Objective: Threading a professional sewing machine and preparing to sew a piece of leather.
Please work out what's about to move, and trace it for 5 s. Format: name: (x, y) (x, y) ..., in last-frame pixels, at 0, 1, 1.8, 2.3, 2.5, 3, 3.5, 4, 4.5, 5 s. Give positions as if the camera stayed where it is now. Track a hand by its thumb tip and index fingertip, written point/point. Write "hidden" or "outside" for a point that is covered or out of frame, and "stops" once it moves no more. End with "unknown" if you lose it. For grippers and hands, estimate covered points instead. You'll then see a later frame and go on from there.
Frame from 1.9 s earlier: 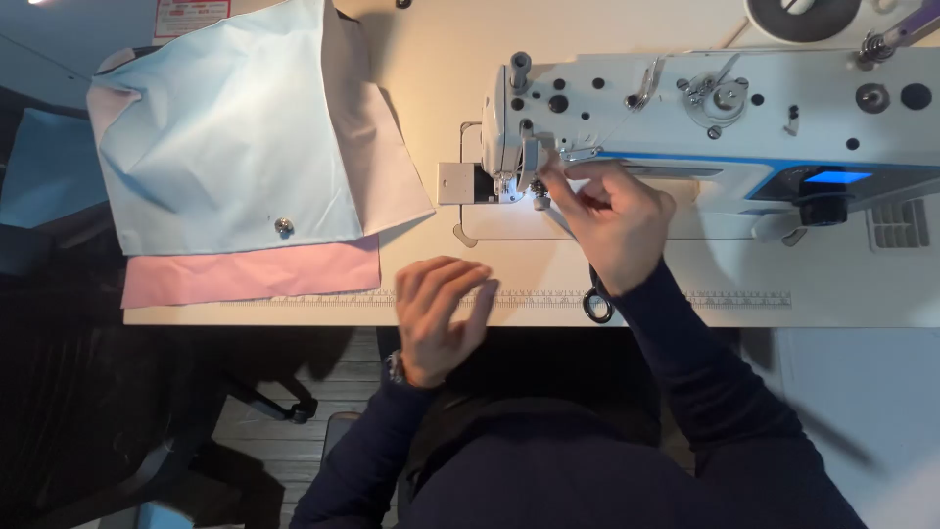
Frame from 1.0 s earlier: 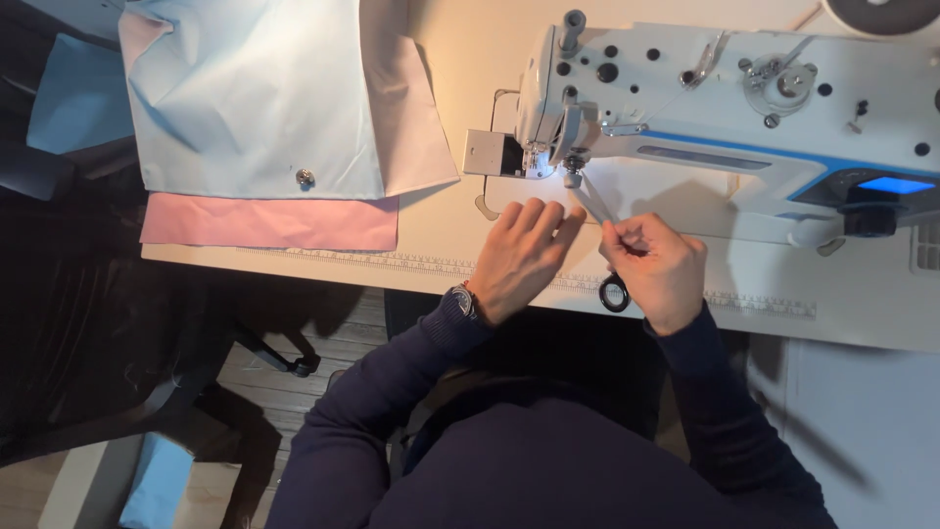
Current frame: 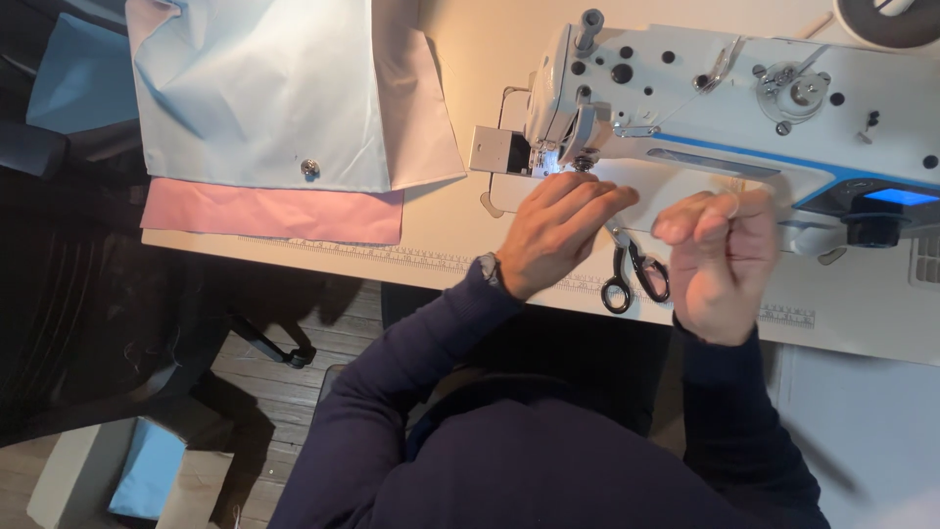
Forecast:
thin pale pink thread: (652, 223) (601, 202) (589, 198) (608, 193) (607, 198) (604, 200) (607, 199) (610, 197) (618, 199) (584, 178)
left hand: (598, 208)/(631, 189) (542, 155)/(528, 158) (522, 146)/(517, 143) (537, 156)/(519, 152) (548, 155)/(531, 152) (538, 152)/(530, 159) (540, 176)/(514, 175) (525, 156)/(521, 156) (499, 177)/(507, 164) (430, 265)/(440, 257)
right hand: (709, 221)/(703, 230) (633, 198)/(644, 207) (620, 195)/(630, 202) (638, 190)/(650, 200) (640, 194)/(650, 200) (641, 199)/(652, 205) (639, 202)/(652, 209) (642, 201)/(651, 209) (638, 217)/(645, 219) (629, 280)/(649, 252)

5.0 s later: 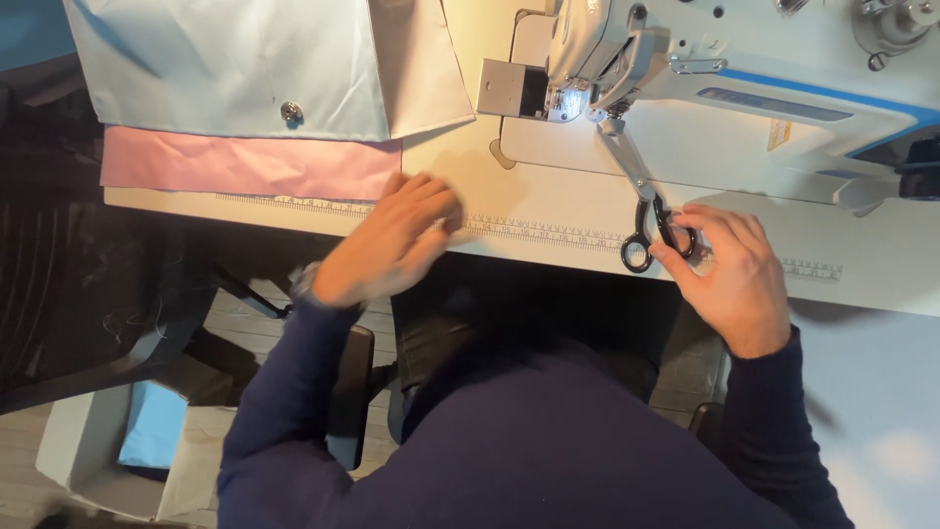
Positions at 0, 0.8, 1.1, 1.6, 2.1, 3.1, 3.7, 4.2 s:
black-handled scissors: (646, 195) (672, 208) (691, 214) (625, 184) (628, 225) (917, 250) stops
thin pale pink thread: (617, 137) (558, 99) (567, 90) (535, 144) (564, 127) (639, 84) (719, 184) (809, 232)
left hand: (440, 240)/(451, 231) (577, 109)/(552, 95) (568, 96)/(561, 96) (530, 162)/(523, 161) (459, 206)/(454, 197) (402, 184)/(367, 176) (651, 246)/(675, 164) (785, 256)/(859, 201)
right hand: (657, 250)/(681, 219) (679, 261)/(698, 238) (699, 264)/(732, 236) (637, 246)/(660, 218) (659, 273)/(661, 251) (642, 90)/(662, 84) (712, 226)/(718, 224) (793, 241)/(787, 231)

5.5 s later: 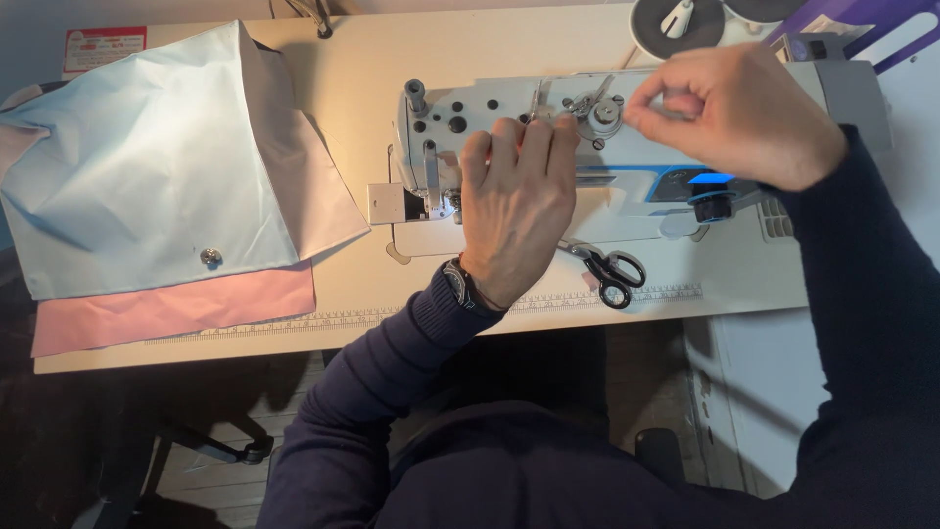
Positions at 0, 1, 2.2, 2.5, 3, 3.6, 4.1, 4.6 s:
thin pale pink thread: (609, 118) (607, 105) (590, 105) (578, 125) (581, 118) (599, 98) (589, 131) (599, 173)
metal bobbin winder lever: (602, 88) (602, 88) (602, 88) (602, 88) (602, 88) (602, 88) (624, 93) (636, 96)
left hand: (553, 154)/(560, 117) (558, 162)/(562, 138) (557, 158)/(561, 141) (559, 156)/(555, 143) (555, 151)/(555, 135) (550, 153)/(557, 134) (554, 162)/(561, 142) (567, 223)/(571, 208)
right hand: (639, 123)/(641, 108) (633, 105)/(644, 87) (604, 99)/(611, 74) (628, 139)/(623, 124) (624, 121)/(605, 104) (641, 77)/(617, 63) (636, 157)/(632, 98) (653, 212)/(694, 164)

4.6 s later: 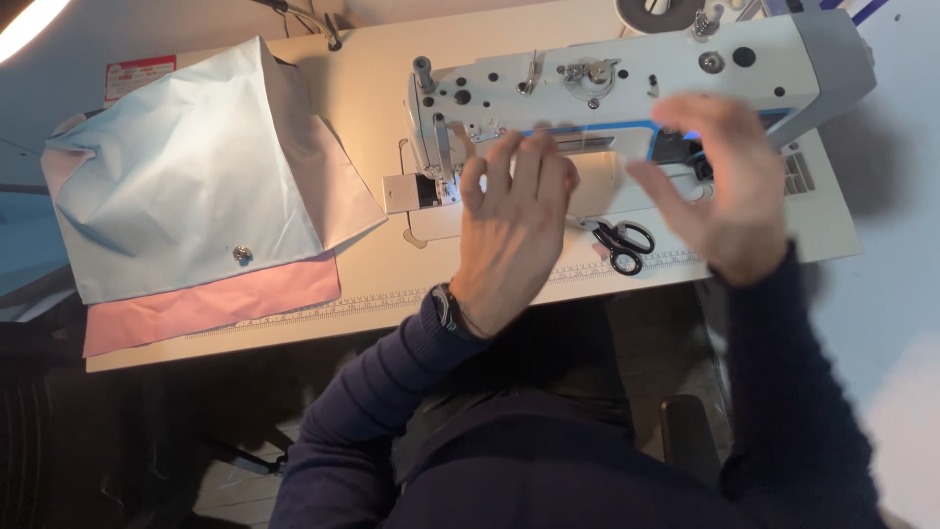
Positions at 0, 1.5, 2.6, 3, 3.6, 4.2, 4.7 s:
black-handled scissors: (604, 231) (612, 233) (612, 222) (619, 217) (635, 211) (636, 201) (630, 205)
thin pale pink thread: (582, 132) (604, 147) (622, 149) stops
small pink leather scrap: (601, 251) hidden (571, 221) (573, 207) (587, 196) (587, 193) (578, 197)
left hand: (558, 181)/(559, 166) (588, 225)/(591, 202) (552, 235)/(546, 214) (501, 247)/(492, 242) (483, 300)/(476, 297) (465, 284)/(457, 277) (417, 79)/(425, 124)
right hand: (633, 164)/(663, 114) (595, 262)/(601, 235) (581, 235)/(596, 219) (583, 223)/(602, 209) (596, 216)/(615, 199) (599, 214)/(599, 198) (599, 213)/(600, 196)

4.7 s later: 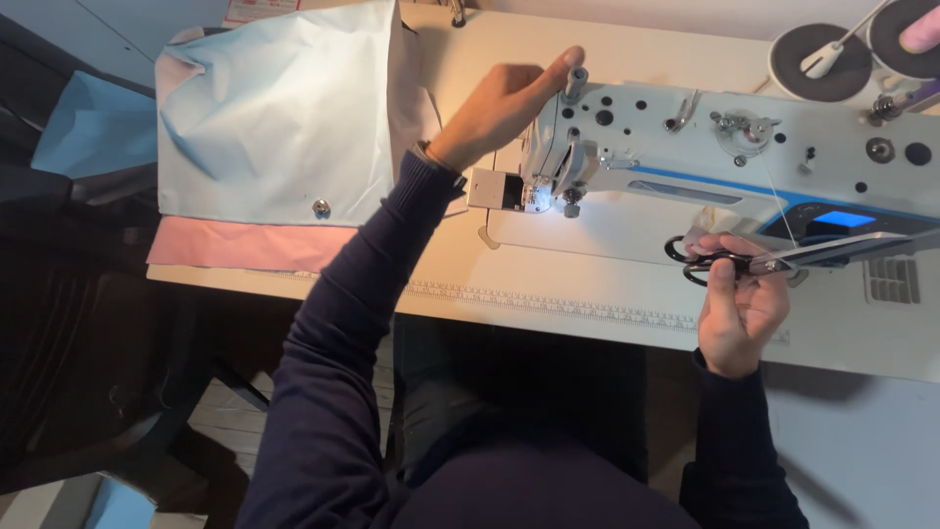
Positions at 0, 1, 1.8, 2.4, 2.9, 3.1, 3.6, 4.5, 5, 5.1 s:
small pink leather scrap: (702, 238) (721, 231) (718, 235) (719, 230) (718, 231) (718, 231) (719, 231) (713, 225) stops
left hand: (568, 67)/(549, 113) (478, 128)/(481, 101) (639, 347)/(652, 285) (681, 343)/(688, 274) (681, 351)/(710, 264) (685, 348)/(713, 257) (683, 351)/(712, 256) (676, 359)/(710, 257) stops

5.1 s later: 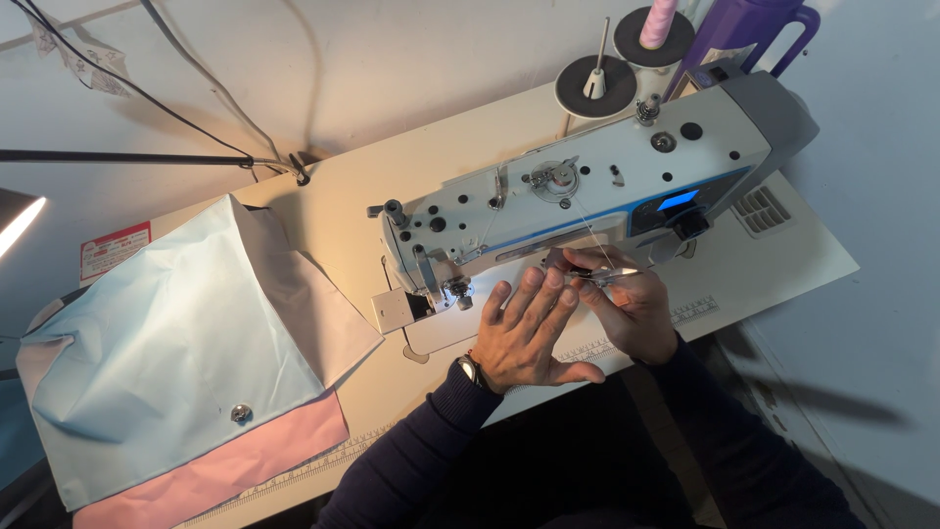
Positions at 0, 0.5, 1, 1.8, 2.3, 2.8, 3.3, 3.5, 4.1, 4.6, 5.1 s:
black-handled scissors: (599, 275) (610, 274) (654, 280) (657, 284) (657, 285) (674, 275) (676, 275) (679, 275) (684, 275) stops
thin pale pink thread: (592, 229) (601, 231) (597, 214) (600, 206) (602, 211) (608, 213) stops
small pink leather scrap: (554, 257) (566, 254) (612, 230) (625, 229) (629, 236) (640, 250) (642, 251) (644, 251) (648, 251) stops
right hand: (581, 286)/(570, 256) (589, 284)/(580, 256) (620, 269)/(617, 245) (621, 273)/(636, 249) (626, 273)/(658, 273) (644, 280)/(677, 273) (647, 280)/(703, 247) (652, 279)/(706, 247) (655, 278)/(710, 252) stops

